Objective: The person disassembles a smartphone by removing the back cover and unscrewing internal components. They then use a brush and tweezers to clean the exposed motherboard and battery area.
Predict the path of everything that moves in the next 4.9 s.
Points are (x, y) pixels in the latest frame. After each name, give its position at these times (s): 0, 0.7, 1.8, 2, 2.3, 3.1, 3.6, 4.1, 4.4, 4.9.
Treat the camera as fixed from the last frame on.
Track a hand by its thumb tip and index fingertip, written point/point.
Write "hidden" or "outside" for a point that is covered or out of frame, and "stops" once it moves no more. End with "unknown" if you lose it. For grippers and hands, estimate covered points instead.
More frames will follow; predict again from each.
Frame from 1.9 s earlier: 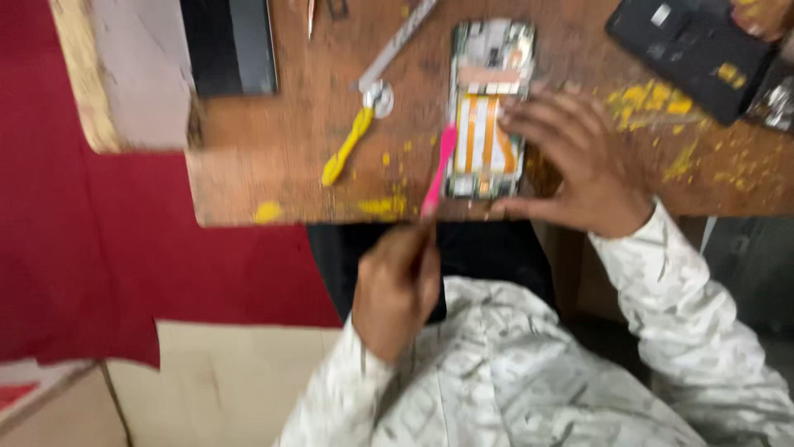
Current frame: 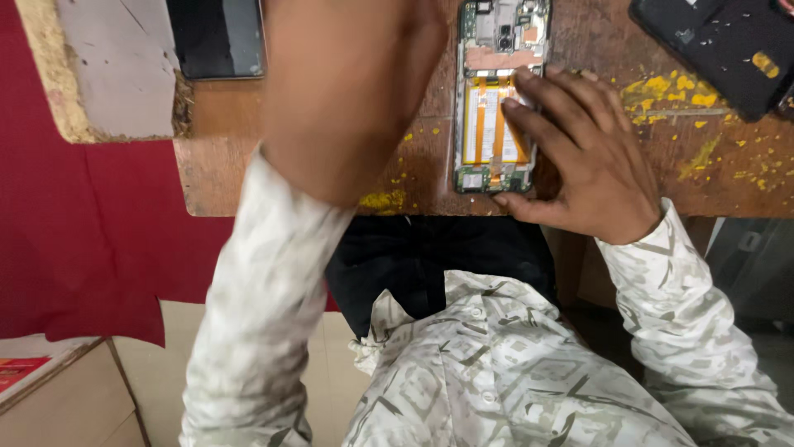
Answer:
opened smartphone with exposed battery: (501, 93) (507, 95) (506, 100) (504, 103) (501, 107) (503, 107) (502, 104) (504, 106) stops

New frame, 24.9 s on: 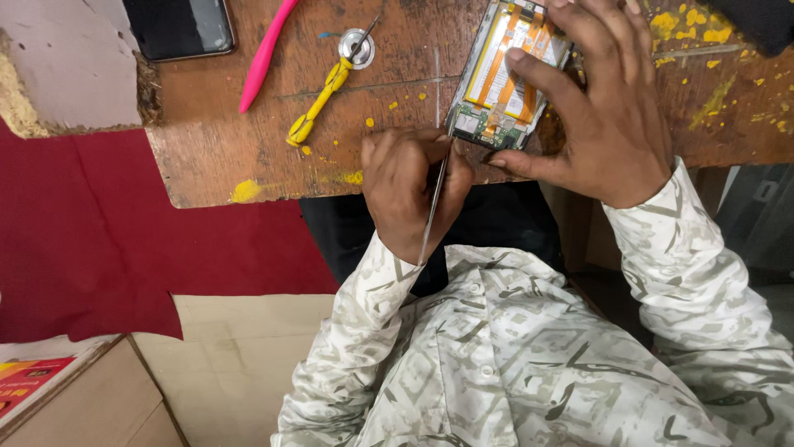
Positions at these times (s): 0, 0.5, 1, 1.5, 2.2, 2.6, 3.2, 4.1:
metal tweezers: (435, 196) (437, 198) (438, 198) (435, 194) (435, 198) (438, 197) (438, 194) (402, 162)
left hand: (456, 150)/(442, 151) (456, 148)/(442, 149) (459, 152)/(444, 154) (459, 151)/(444, 150) (456, 149)/(443, 152) (458, 152)/(443, 155) (456, 149)/(440, 149) (439, 152)/(429, 143)

